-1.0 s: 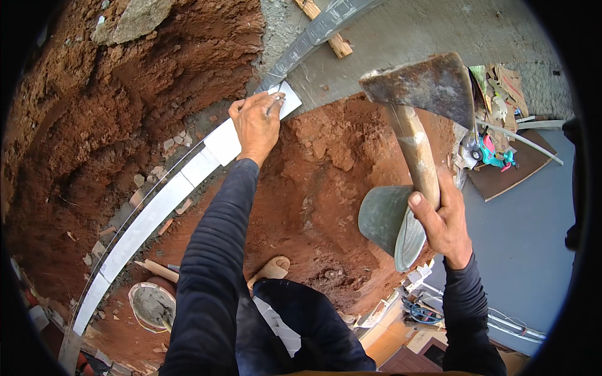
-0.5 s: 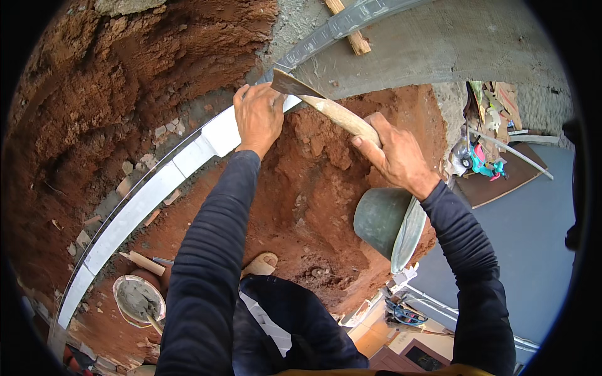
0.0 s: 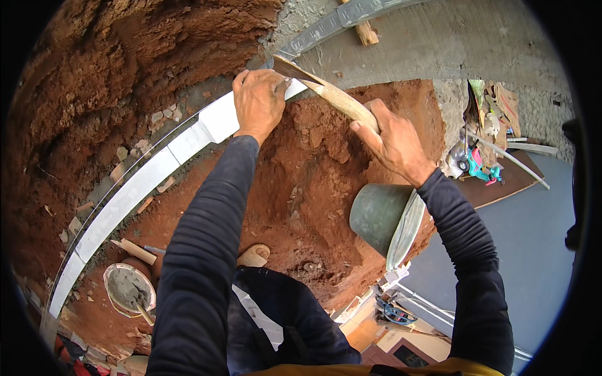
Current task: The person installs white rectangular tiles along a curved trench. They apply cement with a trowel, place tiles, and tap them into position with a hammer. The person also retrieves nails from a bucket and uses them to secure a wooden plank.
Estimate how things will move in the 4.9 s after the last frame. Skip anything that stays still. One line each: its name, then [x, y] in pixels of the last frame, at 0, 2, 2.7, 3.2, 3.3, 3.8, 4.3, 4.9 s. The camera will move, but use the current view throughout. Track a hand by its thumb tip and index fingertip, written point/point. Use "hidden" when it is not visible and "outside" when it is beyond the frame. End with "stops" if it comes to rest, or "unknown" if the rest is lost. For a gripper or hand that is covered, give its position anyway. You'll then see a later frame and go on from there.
hatchet with wooden handle: [329, 93] [317, 93] [326, 99] [330, 92] [342, 98] [323, 96] [321, 96] [419, 242]
metal nail: [280, 86] hidden hidden [293, 81] [293, 81] hidden hidden hidden
left hand: [282, 86]/[280, 83] [270, 107]/[259, 69] unknown
right hand: [353, 126]/[370, 117] [341, 122]/[357, 114] [341, 124]/[357, 118] [342, 121]/[358, 120] [342, 124]/[356, 119] [341, 124]/[357, 124] [337, 124]/[353, 121] [404, 250]/[402, 255]

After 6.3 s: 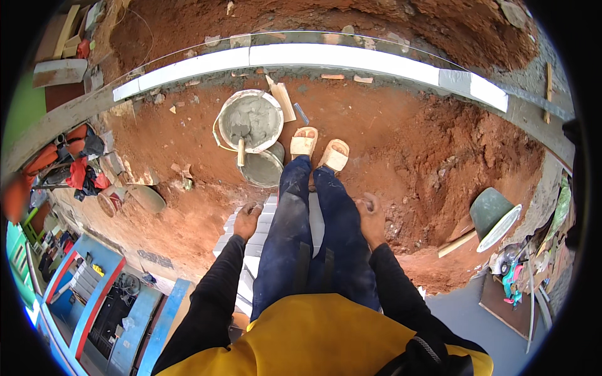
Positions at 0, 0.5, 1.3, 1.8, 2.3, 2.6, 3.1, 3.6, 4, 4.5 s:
empty dark grey bucket: [262, 166] [264, 170] [170, 164] hidden hidden hidden hidden hidden hidden hidden
left hand: [264, 208]/[257, 204] [321, 229]/[297, 213] [309, 217]/[299, 204] [256, 228]/[260, 225] [206, 234]/[217, 241] [194, 225]/[196, 223] [148, 180]/[148, 177] [133, 149]/[135, 144] [199, 135]/[196, 113] [224, 123]/[225, 113]
right hand: [359, 201]/[365, 195] [277, 176]/[290, 163] [209, 156]/[219, 150] [37, 237]/[131, 199] [416, 199]/[410, 198] [401, 164]/[397, 160] [301, 204]/[305, 207] [258, 189]/[253, 188] [242, 150]/[255, 148] [239, 150]/[249, 149]

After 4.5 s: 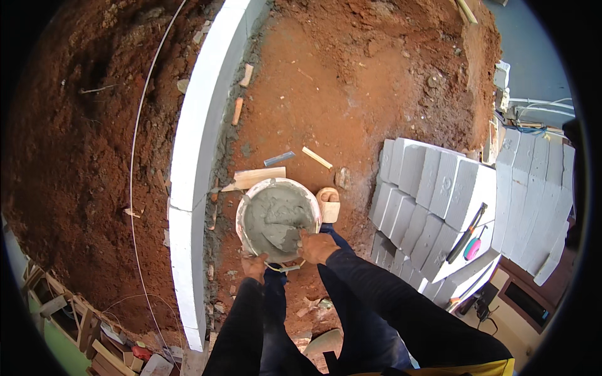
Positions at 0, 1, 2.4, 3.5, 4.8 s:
pinkish-white mortar bucket: [278, 220] [310, 94] stops
trowel with wooden handle: [288, 240] hidden [231, 10] [255, 86] [274, 5]
left hand: [266, 254]/[255, 250] [280, 131]/[275, 128] [281, 285]/[266, 268] [278, 293]/[267, 277] [290, 278]/[279, 265]
right hand: [303, 249]/[306, 235] [360, 103]/[358, 95] [239, 22]/[232, 37] [275, 104]/[287, 103] [293, 12]/[301, 15]

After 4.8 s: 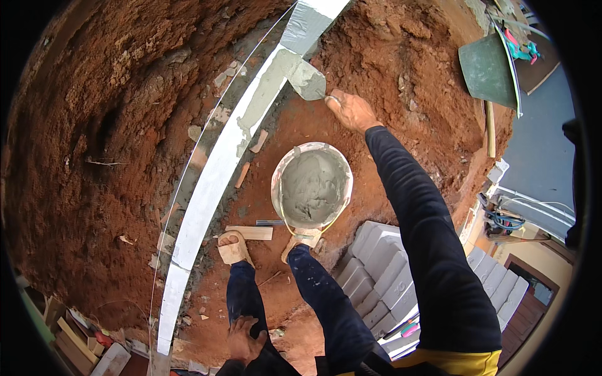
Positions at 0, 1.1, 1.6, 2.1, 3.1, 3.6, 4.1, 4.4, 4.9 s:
trowel with wooden handle: [311, 85] [310, 215] [281, 195] [216, 209] [265, 227] [243, 221] [239, 221] [246, 195] [278, 130]
left hand: [264, 333]/[256, 321] [253, 336]/[248, 323] [249, 335]/[243, 321] [247, 338]/[243, 324] [260, 344]/[254, 332] [257, 348]/[250, 338] [260, 337]/[254, 324] [260, 333]/[254, 318] [272, 327]/[264, 314]
right hand: [327, 99]/[334, 99] [318, 235]/[323, 239] [289, 222]/[294, 232] [218, 219]/[219, 235] [283, 246]/[291, 246] [254, 239]/[260, 230] [267, 248]/[273, 236] [274, 221]/[281, 207] [302, 151]/[310, 142]

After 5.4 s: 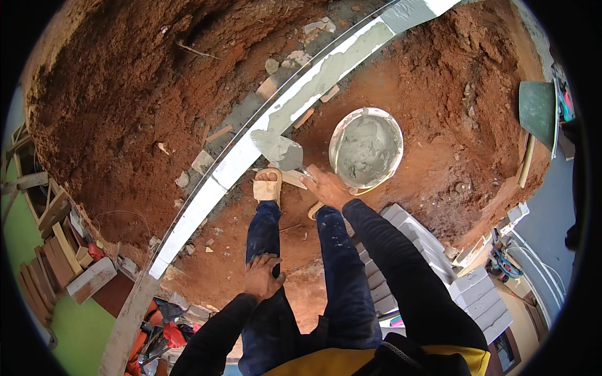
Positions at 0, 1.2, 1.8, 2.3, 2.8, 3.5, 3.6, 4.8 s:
trowel with wooden handle: [283, 153] [366, 164] [281, 132] [299, 142] [329, 110] [366, 154] [364, 154] [413, 103]
left hand: [284, 276]/[279, 260] [282, 282]/[277, 267] [293, 283]/[286, 268] [289, 284]/[283, 269] [286, 282]/[281, 267] [289, 274]/[283, 261] [289, 274]/[283, 261] [324, 237]/[321, 217]
right hand: [304, 180]/[312, 174] [383, 183]/[388, 186] [308, 144]/[314, 134] [319, 161]/[330, 158] [355, 129]/[358, 129] [378, 166]/[379, 165] [373, 170]/[373, 168] [427, 125]/[430, 134]

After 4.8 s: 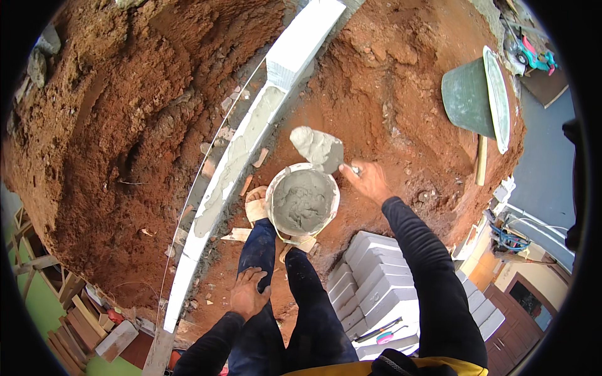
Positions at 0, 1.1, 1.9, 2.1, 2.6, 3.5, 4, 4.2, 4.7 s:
trowel with wooden handle: [324, 152] [321, 95] [337, 81] [321, 82] [306, 78] [311, 221] stops
left hand: [269, 289]/[264, 273] [269, 284]/[265, 268] [269, 282]/[265, 265] [268, 282]/[264, 266] [270, 279]/[265, 263] [237, 183]/[236, 169] [289, 57]/[265, 24] [272, 50]/[258, 18] [294, 164]/[298, 120]
right hand: [342, 171]/[352, 173] [346, 104]/[370, 112] [363, 81]/[391, 97] [348, 76]/[380, 88] [346, 80]/[363, 72] [342, 227]/[345, 225] [470, 192]/[486, 191] [476, 181]/[487, 181] [334, 347]/[345, 347]

